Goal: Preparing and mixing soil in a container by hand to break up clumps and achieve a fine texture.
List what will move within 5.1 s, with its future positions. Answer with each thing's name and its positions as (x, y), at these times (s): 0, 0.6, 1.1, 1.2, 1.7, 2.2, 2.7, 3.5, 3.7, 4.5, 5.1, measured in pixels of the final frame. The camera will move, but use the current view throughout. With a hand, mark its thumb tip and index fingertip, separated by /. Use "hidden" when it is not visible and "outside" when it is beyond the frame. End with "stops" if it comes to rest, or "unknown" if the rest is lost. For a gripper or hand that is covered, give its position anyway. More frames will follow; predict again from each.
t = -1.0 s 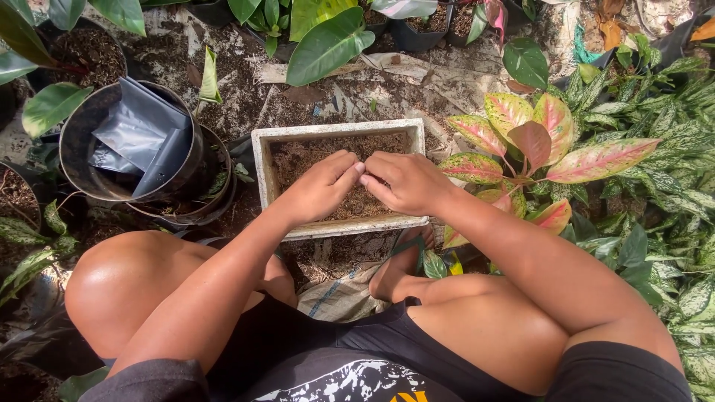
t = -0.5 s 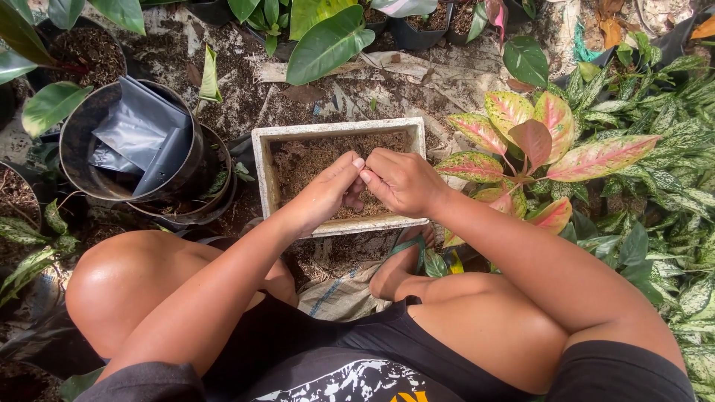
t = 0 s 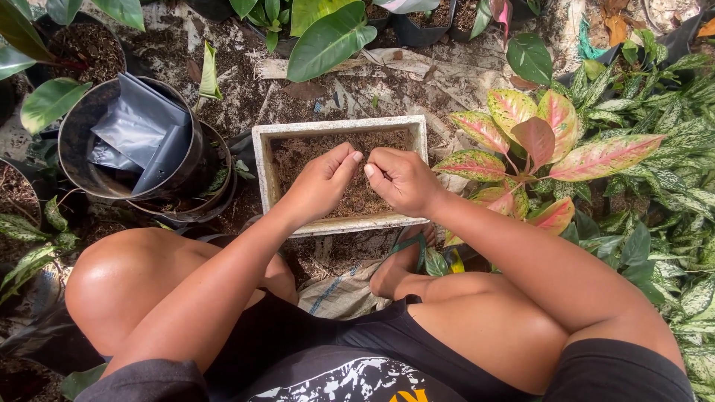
left hand: (358, 158)/(353, 178) (358, 163)/(357, 187) (357, 162)/(366, 182) (359, 161)/(368, 180) (354, 156)/(362, 172) (356, 156)/(358, 180) (353, 156)/(361, 181) (354, 160)/(360, 191) (351, 153)/(360, 185) (367, 168)/(362, 171) (367, 171)/(364, 177)
right hand: (370, 166)/(377, 181) (368, 173)/(370, 182) (360, 174)/(369, 181) (361, 175)/(370, 178) (363, 164)/(362, 180) (365, 169)/(371, 171) (365, 170)/(375, 175) (366, 168)/(370, 173) (366, 172)/(366, 159) (373, 167)/(368, 165) (375, 166)/(384, 159)

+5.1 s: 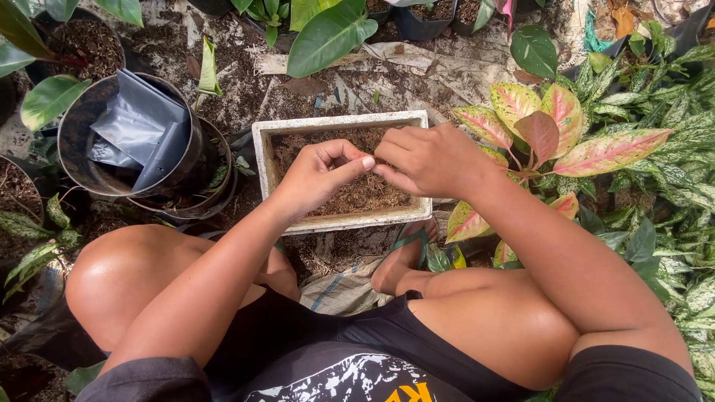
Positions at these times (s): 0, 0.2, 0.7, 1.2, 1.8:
small clump of brown soil: (373, 163) (373, 171) (372, 177) (373, 179) hidden
left hand: (369, 166)/(365, 172) (370, 175)/(368, 179) (369, 178)/(365, 180) (369, 179)/(363, 182) (336, 168)/(335, 173)
right hand: (377, 161)/(386, 154) (377, 172)/(390, 162) (376, 174)/(391, 181) (374, 174)/(390, 185) (377, 180)/(396, 189)

